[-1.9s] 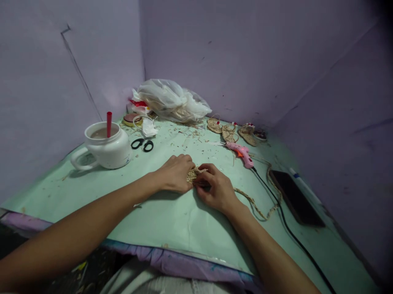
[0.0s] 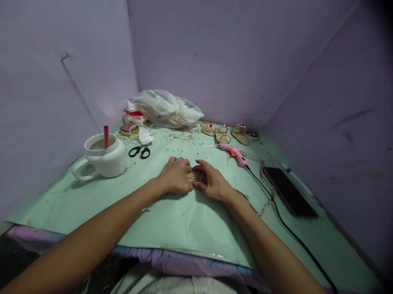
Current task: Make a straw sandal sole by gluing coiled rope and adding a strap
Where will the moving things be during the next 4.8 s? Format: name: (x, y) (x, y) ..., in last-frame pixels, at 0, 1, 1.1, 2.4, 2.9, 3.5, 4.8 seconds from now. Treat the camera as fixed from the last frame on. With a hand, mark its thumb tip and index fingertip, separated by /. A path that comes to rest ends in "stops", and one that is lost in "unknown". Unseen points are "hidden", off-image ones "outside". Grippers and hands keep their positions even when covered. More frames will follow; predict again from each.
coiled straw sandal sole: (193, 176) (189, 177) (190, 178) (189, 178) (203, 176) (225, 156) (215, 163)
braided straw rope: (252, 206) (248, 200) (248, 201) (269, 197) stops
left hand: (193, 186)/(192, 178) (189, 184)/(190, 181) (190, 184)/(189, 182) (179, 163)/(174, 163) (183, 156)/(181, 149) (217, 168)/(211, 170) (208, 164)/(207, 168)
right hand: (195, 184)/(193, 162) (196, 186)/(188, 184) (196, 186)/(188, 185) (208, 170)/(203, 164) (207, 174)/(205, 172) (223, 160)/(223, 157) (220, 164)/(219, 158)

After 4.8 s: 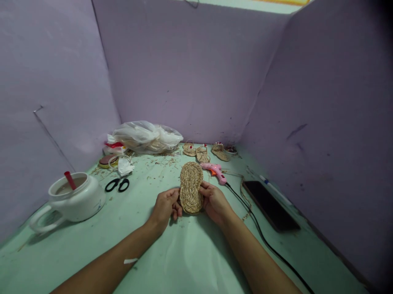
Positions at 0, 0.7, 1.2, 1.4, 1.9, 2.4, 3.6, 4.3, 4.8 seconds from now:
left hand: (183, 190)/(186, 194) (182, 192)/(185, 191) (183, 193)/(186, 192) (186, 194)/(188, 194) (186, 194)/(188, 195) (188, 197)/(186, 200) (188, 201)/(185, 205) (188, 201)/(184, 205) (187, 203)/(186, 208)
right hand: (194, 189)/(193, 183) (196, 188)/(195, 181) (197, 189)/(195, 181) (197, 189)/(195, 181) (196, 188)/(195, 182) (197, 189)/(195, 182) (190, 196)/(190, 191) stops

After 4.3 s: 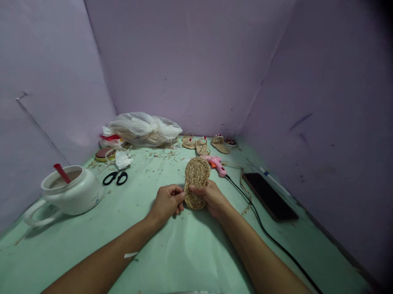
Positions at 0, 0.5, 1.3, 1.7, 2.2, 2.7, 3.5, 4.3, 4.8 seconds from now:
coiled straw sandal sole: (196, 182) (196, 183) (197, 181) (185, 190) (167, 182) (169, 181) (175, 183) (174, 195) (168, 190)
braided straw rope: (246, 209) (246, 209) (246, 209) (246, 209) (246, 209) (243, 213) (246, 212) (226, 166) (224, 179)
left hand: (188, 194)/(184, 197) (187, 196)/(186, 200) (186, 187)/(186, 191) (191, 196)/(189, 185) (175, 185)/(169, 176) (182, 193)/(173, 182) (184, 196)/(177, 184) (170, 221)/(171, 212) (149, 196)/(168, 186)
right hand: (188, 187)/(190, 185) (188, 189)/(190, 185) (191, 183)/(190, 181) (185, 181)/(186, 175) (181, 196)/(182, 188) (185, 196)/(181, 191) (197, 187)/(193, 187) (231, 166)/(228, 165) (231, 180)/(218, 169)

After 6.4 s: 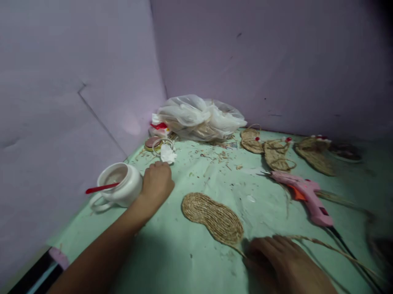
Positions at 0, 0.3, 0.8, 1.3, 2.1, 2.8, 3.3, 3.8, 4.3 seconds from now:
braided straw rope: (329, 247) (353, 258) (358, 261) (363, 269) (392, 293) (386, 285) (392, 288) stops
black-handled scissors: hidden hidden hidden (156, 193) (200, 258) (212, 246) (213, 242) stops
right hand: (249, 252)/(248, 259) (253, 250)/(252, 257) (245, 248)/(242, 253) (239, 247)/(241, 228) (235, 238)/(234, 216) (241, 238)/(236, 206) (242, 237)/(242, 235) (244, 237)/(237, 239) (242, 237)/(233, 239)

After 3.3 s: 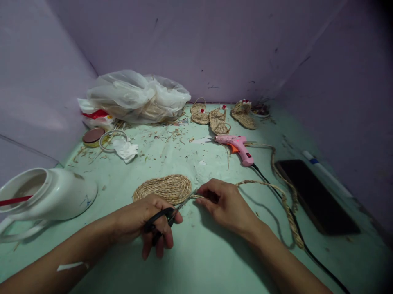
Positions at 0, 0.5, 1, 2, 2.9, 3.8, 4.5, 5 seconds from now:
coiled straw sandal sole: (163, 190) (163, 190) (163, 190) (163, 190) (163, 190) (164, 195) (145, 200) (174, 216)
braided straw rope: (275, 189) (275, 187) (274, 188) (276, 191) (284, 190) (209, 215) stops
black-handled scissors: (172, 214) (173, 214) (175, 214) (176, 215) (152, 182) (116, 163) stops
pink hot glue gun: (234, 144) (234, 144) (234, 144) (234, 144) (234, 144) (234, 144) (233, 144) (278, 125)
left hand: (166, 233)/(181, 222) (164, 232)/(181, 221) (166, 232)/(184, 221) (164, 235)/(184, 223) (149, 193)/(150, 179) (170, 206)/(173, 174) (150, 187)/(160, 161) (170, 193)/(172, 169)
right hand: (199, 199)/(198, 198) (199, 199)/(194, 203) (197, 199)/(190, 204) (198, 200)/(190, 204) (230, 176)/(217, 165) (233, 171)/(230, 148) (233, 143)/(238, 148) (256, 147)/(259, 140)

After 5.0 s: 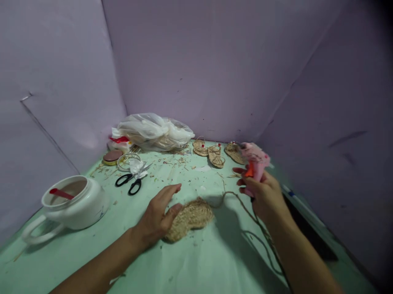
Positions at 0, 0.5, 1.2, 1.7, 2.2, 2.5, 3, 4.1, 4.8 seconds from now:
coiled straw sandal sole: (187, 219) (193, 211) (174, 199) stops
pink hot glue gun: (255, 160) (249, 171) (239, 189) (232, 184) (234, 194) (233, 196) (234, 196) (236, 195) (236, 194)
left hand: (181, 205)/(182, 187) (194, 223)/(197, 199) (172, 209)/(173, 183) (173, 207)/(173, 182) (174, 208)/(175, 183) (174, 209)/(177, 183) (173, 209)/(177, 184) (173, 207)/(175, 182) (173, 206)/(174, 182)

